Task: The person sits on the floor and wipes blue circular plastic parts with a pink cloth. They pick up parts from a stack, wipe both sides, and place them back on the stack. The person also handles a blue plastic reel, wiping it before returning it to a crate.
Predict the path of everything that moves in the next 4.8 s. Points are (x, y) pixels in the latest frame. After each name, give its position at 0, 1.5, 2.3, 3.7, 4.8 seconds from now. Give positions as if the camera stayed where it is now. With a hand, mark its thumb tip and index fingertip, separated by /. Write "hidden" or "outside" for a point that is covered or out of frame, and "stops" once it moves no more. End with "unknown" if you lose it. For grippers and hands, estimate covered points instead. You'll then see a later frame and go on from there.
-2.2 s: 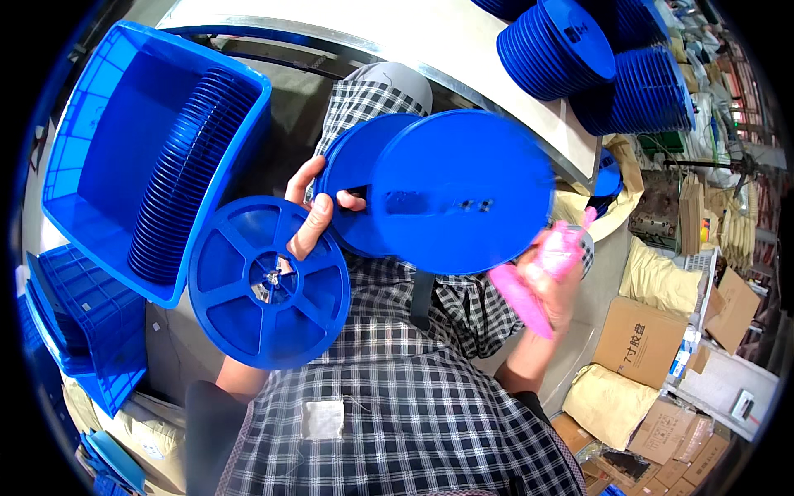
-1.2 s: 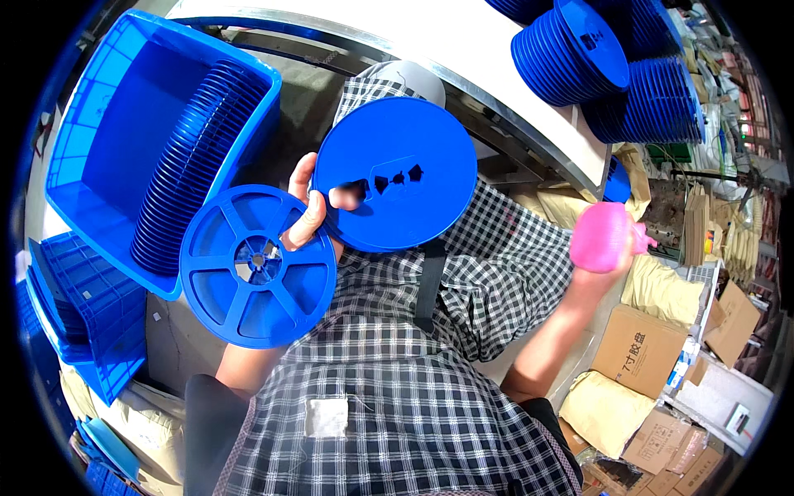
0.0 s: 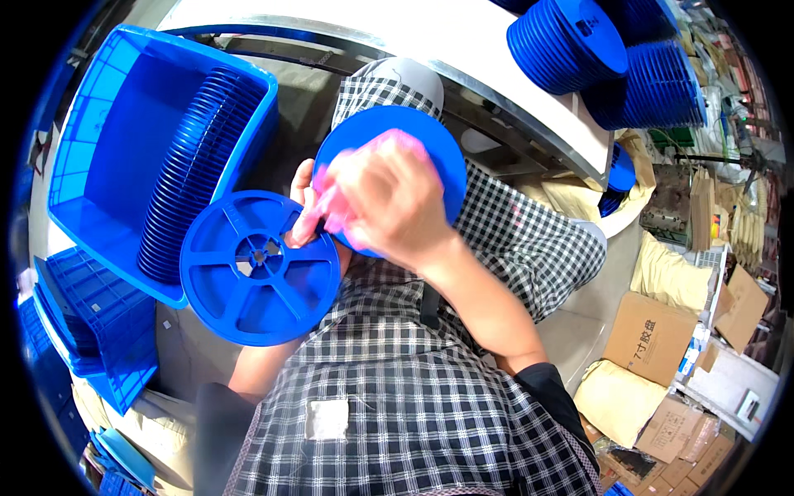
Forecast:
pink cloth pad: (341, 205) (309, 182) (494, 271) (537, 275) (617, 242)
bunch of blue spoked reel discs: (261, 265) (257, 263) (255, 256) (276, 291) (299, 209)
blue plastic reel disc: (390, 177) (399, 187) (392, 189) (425, 187) (627, 177)
left hand: (310, 193)/(314, 161) (300, 205)/(309, 175) (299, 197)/(307, 154) (322, 208)/(327, 164) (333, 164)/(343, 134)
right hand: (361, 164)/(368, 145) (326, 184)/(324, 156) (476, 267)/(483, 200) (527, 283)/(521, 189) (634, 239)/(637, 220)

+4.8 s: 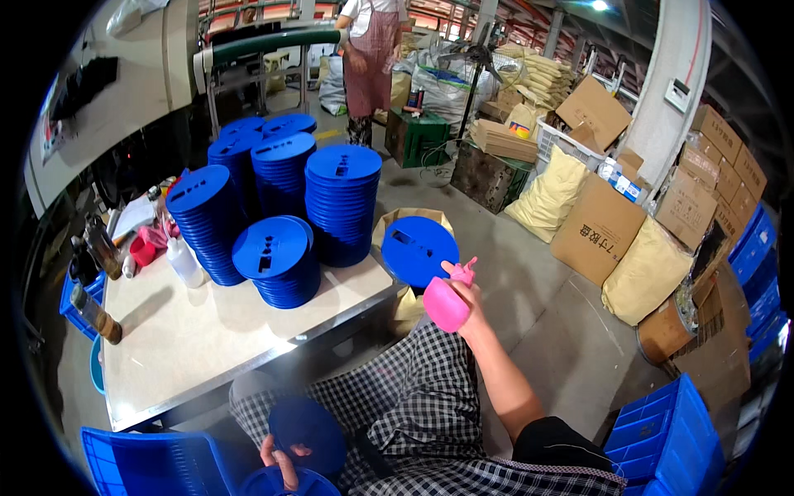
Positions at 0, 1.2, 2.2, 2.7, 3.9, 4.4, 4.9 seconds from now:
pink cloth pad: (448, 301) (374, 432) (356, 424) (360, 420) (381, 421) stops
blue plastic reel disc: (306, 436) (313, 409) (305, 405) stops
left hand: (276, 452)/(265, 434) (289, 394)/(280, 377) (300, 397)/(291, 380) (304, 433)/(290, 418) (309, 449)/(302, 430) (306, 448)/(302, 430) (299, 446)/(301, 433)
right hand: (448, 287)/(443, 271) (354, 420)/(341, 422) (346, 405)/(349, 404) (356, 399)/(354, 396) (373, 404)/(363, 402) (375, 399)/(384, 410) (374, 408)/(355, 409)

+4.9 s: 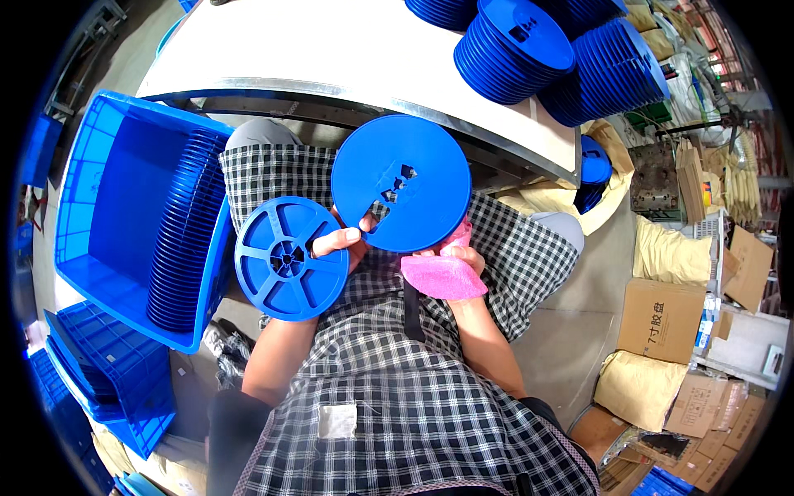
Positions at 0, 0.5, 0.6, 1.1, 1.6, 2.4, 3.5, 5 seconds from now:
pink cloth pad: (443, 273) (443, 275) (443, 276) (439, 266) (433, 267) (431, 267) (348, 206) (488, 173)
bunch of blue spoked reel discs: (290, 258) (289, 258) (289, 258) (291, 258) (292, 259) (300, 271) (260, 352) (264, 354)
blue plastic reel disc: (401, 184) (403, 185) (403, 185) (398, 180) (397, 182) (392, 182) (294, 237) (326, 211)
left hand: (354, 228)/(366, 213) (354, 228)/(364, 210) (354, 229)/(365, 207) (354, 228)/(360, 212) (356, 226)/(361, 210) (358, 235)/(361, 233) (257, 284)/(274, 286) (276, 265)/(293, 283)
right hand: (455, 251)/(436, 233) (453, 257)/(430, 241) (453, 256)/(430, 241) (451, 244)/(452, 250) (443, 235)/(428, 207) (435, 236)/(422, 204) (330, 202)/(331, 186) (479, 149)/(495, 135)

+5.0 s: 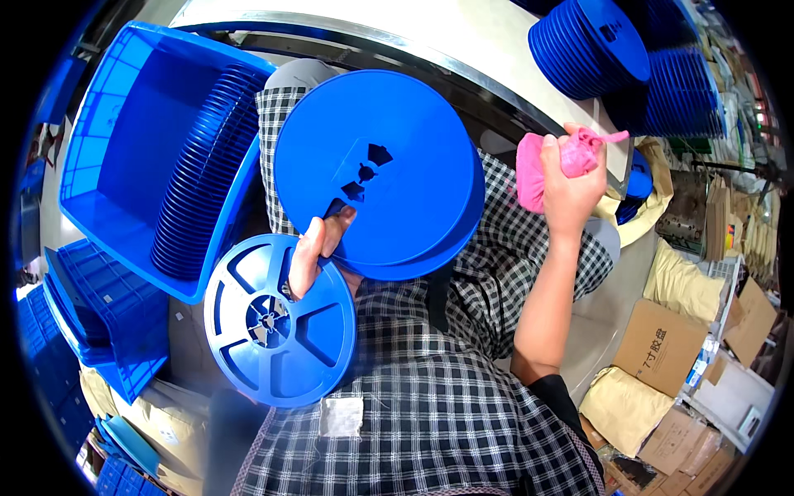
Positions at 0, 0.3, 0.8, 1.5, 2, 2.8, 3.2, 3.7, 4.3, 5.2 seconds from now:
pink cloth pad: (552, 164) (562, 205) (551, 211) (358, 222) (482, 130) (540, 193) (580, 257) (571, 283) (569, 283) (510, 313)
bunch of blue spoked reel discs: (279, 320) (281, 322) (279, 319) (302, 335) (292, 332) (279, 313) (283, 307) (281, 305) (287, 299) (327, 302)
blue plastic reel disc: (375, 169) (373, 165) (376, 167) (443, 226) (427, 215) (419, 201) (442, 205) (438, 202) (443, 200) (327, 302)
left hand: (308, 220)/(323, 243) (312, 219)/(331, 244) (309, 223)/(330, 249) (359, 279)/(374, 274) (342, 274)/(355, 270) (358, 266)/(368, 267) (375, 270)/(381, 275) (374, 270)/(382, 276) (373, 264)/(388, 264) (372, 273)/(392, 253)
right hand: (548, 137)/(567, 127) (551, 170)/(584, 157) (528, 183)/(574, 164) (362, 185)/(369, 164) (467, 118)/(482, 96) (524, 177)/(551, 160) (603, 230)/(605, 198) (570, 283)/(570, 215) (570, 280)/(568, 217) (477, 330)/(498, 285)

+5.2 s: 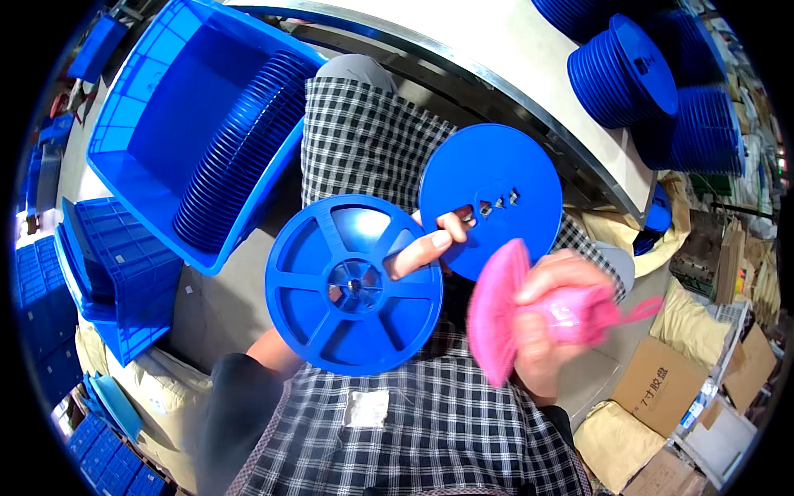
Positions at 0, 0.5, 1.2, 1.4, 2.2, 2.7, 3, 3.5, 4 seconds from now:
pink cloth pad: (533, 312) (437, 209) (403, 306) (465, 265) (612, 155) (501, 131) (437, 169) (474, 232) (543, 182)
bunch of blue spoked reel discs: (354, 285) (388, 300) (362, 245) (356, 237) (353, 285) (342, 303) (347, 293) (321, 242) (325, 264)
blue plastic reel disc: (491, 201) (511, 196) (486, 149) (488, 146) (490, 200) (484, 230) (504, 220) (474, 171) (466, 195)
left hand: (403, 263)/(424, 247) (426, 242)/(448, 218) (437, 238)/(453, 194) (439, 226)/(454, 187) (398, 242)/(415, 223) (396, 239)/(413, 232) (394, 235)/(412, 235) (387, 225)/(403, 236) (387, 215)/(403, 237)
right hand: (502, 324)/(525, 286) (424, 201)/(426, 179) (380, 329)/(386, 305) (447, 261)/(461, 238) (613, 134)/(635, 125) (495, 109)/(514, 93) (458, 154)/(469, 133) (446, 213)/(466, 213) (540, 163)/(560, 155)

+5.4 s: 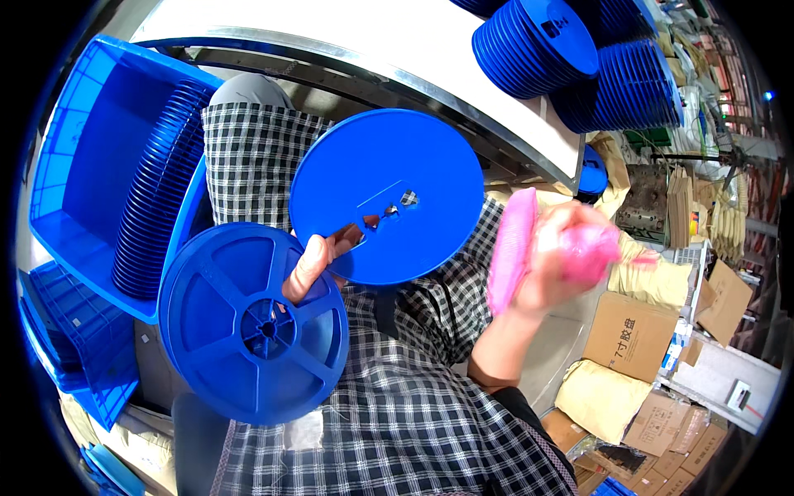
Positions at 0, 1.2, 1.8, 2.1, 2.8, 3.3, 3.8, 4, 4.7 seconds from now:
pink cloth pad: (546, 250) (482, 280) (447, 292) (522, 268) (553, 169) (570, 115) (438, 211) (436, 189) (475, 153)
bunch of blue spoked reel discs: (256, 324) (235, 312) (250, 314) (268, 288) (273, 193) (443, 25) (385, 129) (377, 121) outside
blue plastic reel disc: (387, 196) (371, 193) (384, 193) (558, 182) (559, 25) stops
left hand: (302, 236)/(332, 242) (314, 245)/(348, 234) (311, 232)/(345, 216) (307, 213)/(332, 204) (360, 123)/(375, 126) (509, 19)/(512, 32) (344, 118)/(334, 97) (336, 116)/(333, 88) outside
right hand: (539, 225)/(556, 204) (490, 256)/(479, 233) (442, 262)/(443, 249) (550, 238)/(543, 233) (579, 139)/(573, 126) (586, 79)/(587, 86) (436, 168)/(438, 147) (427, 146)/(429, 141) (475, 111)/(462, 95)

